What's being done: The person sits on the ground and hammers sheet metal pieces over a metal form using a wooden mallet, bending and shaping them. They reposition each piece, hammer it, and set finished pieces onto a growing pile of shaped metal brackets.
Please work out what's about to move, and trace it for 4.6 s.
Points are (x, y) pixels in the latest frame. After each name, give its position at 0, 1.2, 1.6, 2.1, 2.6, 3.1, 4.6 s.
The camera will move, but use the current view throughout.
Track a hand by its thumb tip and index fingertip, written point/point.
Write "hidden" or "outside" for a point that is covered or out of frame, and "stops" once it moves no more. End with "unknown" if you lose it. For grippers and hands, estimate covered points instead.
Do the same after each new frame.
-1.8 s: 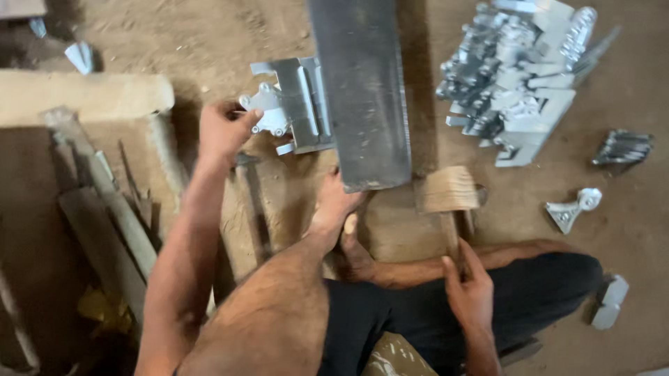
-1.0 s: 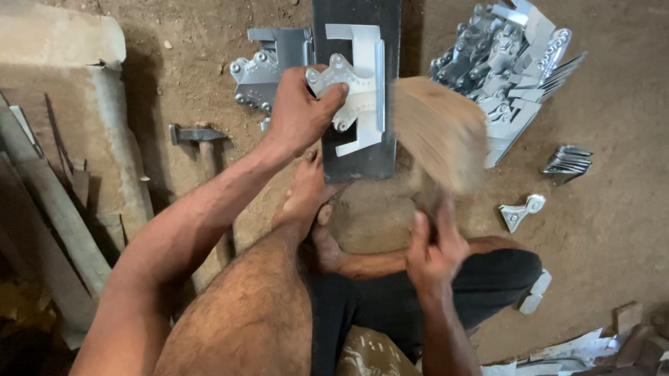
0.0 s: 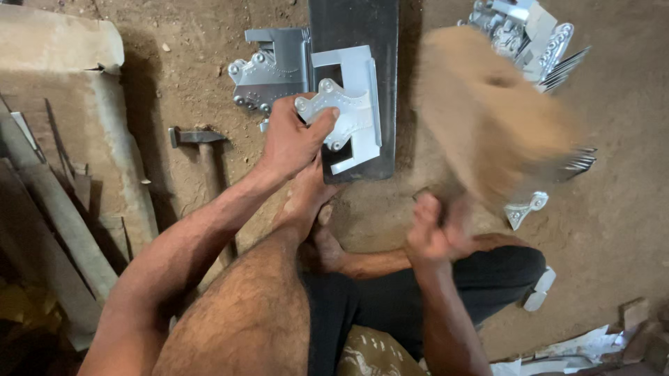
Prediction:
wooden mallet: (483, 136) (476, 191) (417, 150) (466, 153) (463, 115) (412, 154) (528, 146)
embossed sheet metal bracket: (348, 111) (345, 112) (336, 105) (341, 110) (341, 111) (334, 108) (350, 97)
left hand: (332, 111)/(330, 123) (329, 114)/(330, 121) (322, 110)/(323, 117) (325, 113)/(326, 122) (324, 113)/(323, 122) (318, 112)/(318, 120) (300, 125)/(333, 103)
right hand: (429, 183)/(455, 153) (426, 225)/(437, 210) (409, 223)/(420, 210) (424, 202)/(440, 176) (424, 187)/(439, 164) (408, 222)/(420, 206) (439, 185)/(462, 170)

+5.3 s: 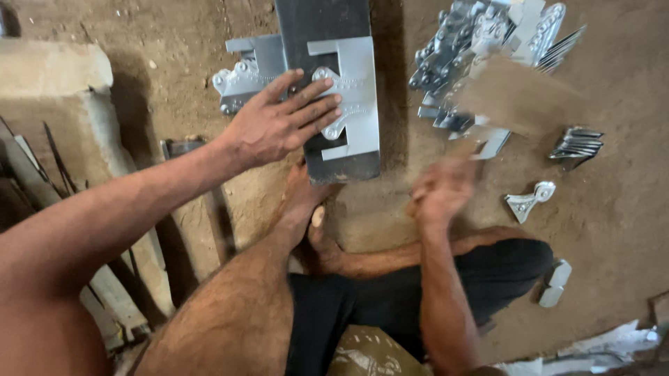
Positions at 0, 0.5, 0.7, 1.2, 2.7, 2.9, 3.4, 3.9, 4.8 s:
wooden mallet: (507, 113) (516, 87) (442, 93) (480, 99) (474, 150) (423, 109) (471, 125) (453, 166) (351, 209)
embossed sheet metal bracket: (351, 99) (349, 107) (348, 108) (336, 110) (338, 108) (337, 109) (339, 110) (338, 110) (485, 109)
left hand: (304, 136)/(338, 114) (303, 135)/(334, 116) (311, 129)/(342, 115) (308, 111)/(300, 110) (319, 111)/(306, 116) (318, 111)/(306, 117) (319, 114)/(306, 120) (318, 113)/(303, 121) (431, 112)/(430, 98)
right hand: (451, 165)/(458, 152) (444, 137)/(443, 133) (430, 151)/(450, 128) (437, 174)/(467, 139) (422, 203)/(453, 172) (415, 191)/(443, 158) (430, 183)/(470, 151) (424, 220)/(443, 197) (474, 174)/(481, 162)

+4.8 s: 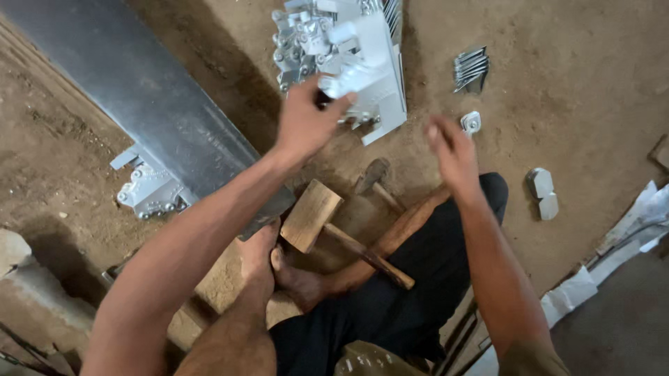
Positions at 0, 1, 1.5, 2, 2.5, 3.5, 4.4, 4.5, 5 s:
wooden mallet: (324, 225) (324, 225) (324, 225) (336, 210) (412, 172) (374, 162) (364, 134) (327, 141) (359, 143)
embossed sheet metal bracket: (368, 81) (337, 86) (355, 90) (355, 90) (355, 90) (355, 90) hidden hidden hidden
embossed sheet metal bracket: (152, 183) (152, 183) (152, 183) (185, 167) (185, 170) (171, 168) (223, 145) (223, 144) (238, 156)
left hand: (348, 101)/(342, 88) (322, 110)/(294, 69) (250, 150)/(234, 119) (180, 186)/(145, 190) (180, 185)/(153, 185) (157, 182)/(153, 185) (251, 134)/(250, 133) (249, 130)/(255, 131) (262, 150)/(267, 154)
right hand: (425, 129)/(428, 114) (337, 74)/(364, 39) (363, 82)/(383, 50) (368, 243)/(364, 202) (444, 217)/(447, 185) (416, 211)/(412, 200) (393, 190)/(402, 183) (383, 190)/(389, 175) (385, 189)/(388, 177)

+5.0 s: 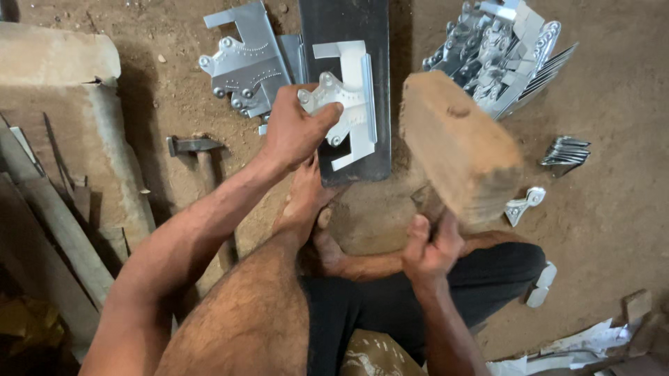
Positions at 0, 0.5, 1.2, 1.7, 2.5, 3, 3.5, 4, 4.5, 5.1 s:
wooden mallet: (458, 159) (451, 109) (469, 149) (464, 167) (424, 116) (444, 132) (462, 176) (433, 101) (471, 161) (520, 141)
embossed sheet metal bracket: (346, 106) (343, 114) (338, 113) (335, 118) (336, 119) (336, 117) (334, 121) (330, 117) (350, 82) (345, 96)
left hand: (336, 108)/(334, 115) (335, 116)/(335, 112) (329, 118)/(332, 116) (327, 116)/(325, 113) (327, 119)/(317, 110) (325, 121)/(328, 119) (324, 122)/(322, 125) (317, 122)/(318, 121) (330, 103)/(350, 77) (296, 124)/(332, 109)
right hand: (417, 206)/(423, 197) (419, 185)/(422, 181) (424, 198)/(429, 186) (432, 226)/(434, 215) (414, 195)/(416, 197) (412, 192)/(416, 182) (422, 225)/(430, 208) (417, 181)/(418, 186) (453, 206)/(455, 190) (455, 191)/(444, 196)

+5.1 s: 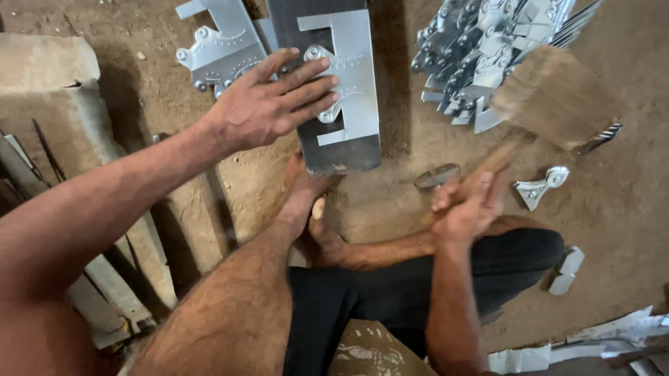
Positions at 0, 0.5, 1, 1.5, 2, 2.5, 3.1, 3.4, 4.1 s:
wooden mallet: (541, 115) (453, 99) (438, 65) (490, 84) (479, 31) (480, 64) (435, 121) (460, 123) (509, 80)
embossed sheet metal bracket: (345, 78) (347, 79) (355, 78) (380, 89) (341, 68) (373, 73) (343, 84) stops
left hand: (298, 112)/(334, 94) (299, 110)/(336, 93) (307, 111)/(344, 94) (331, 102)/(355, 80) (307, 81)/(300, 86) (356, 68)/(352, 61) (315, 90)/(305, 87) (319, 93)/(308, 93) (322, 92)/(313, 92)
right hand: (471, 173)/(460, 178) (436, 159)/(447, 137) (448, 126)/(464, 103) (441, 152)/(468, 123) (432, 123)/(460, 79) (455, 148)/(481, 115) (427, 194)/(450, 162) (426, 190)/(453, 154) (442, 145)/(481, 111)

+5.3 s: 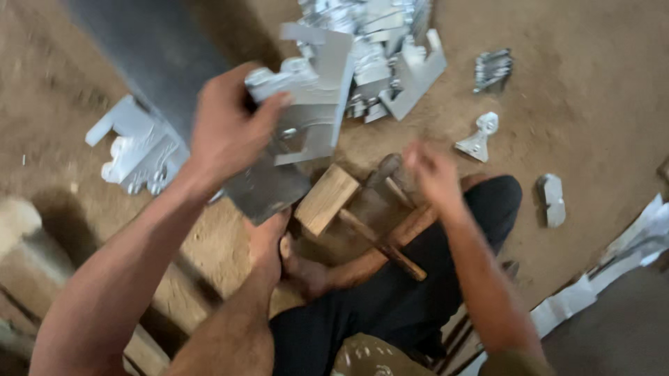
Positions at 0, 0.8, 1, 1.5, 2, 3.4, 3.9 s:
wooden mallet: (340, 211) (340, 211) (340, 211) (340, 211) (340, 211) (421, 27) (368, 134)
embossed sheet metal bracket: (414, 75) (415, 98) (423, 86) (372, 98) hidden hidden hidden
embossed sheet metal bracket: (308, 94) (374, 66) (360, 72) (324, 64) hidden hidden hidden
embossed sheet metal bracket: (131, 141) (131, 141) (131, 141) (131, 141) (131, 141) (211, 112) (208, 99)
left hand: (285, 96)/(274, 93) (369, 69)/(348, 46) (341, 82)/(336, 66) (203, 134)/(191, 109) outside (191, 133)/(184, 125) (204, 121)/(174, 122)
right hand: (406, 153)/(406, 142) (370, 79)/(381, 74) (355, 77)/(371, 57) (330, 85)/(346, 41) (322, 86)/(318, 70) (376, 98)/(374, 105) (400, 178)/(409, 175)

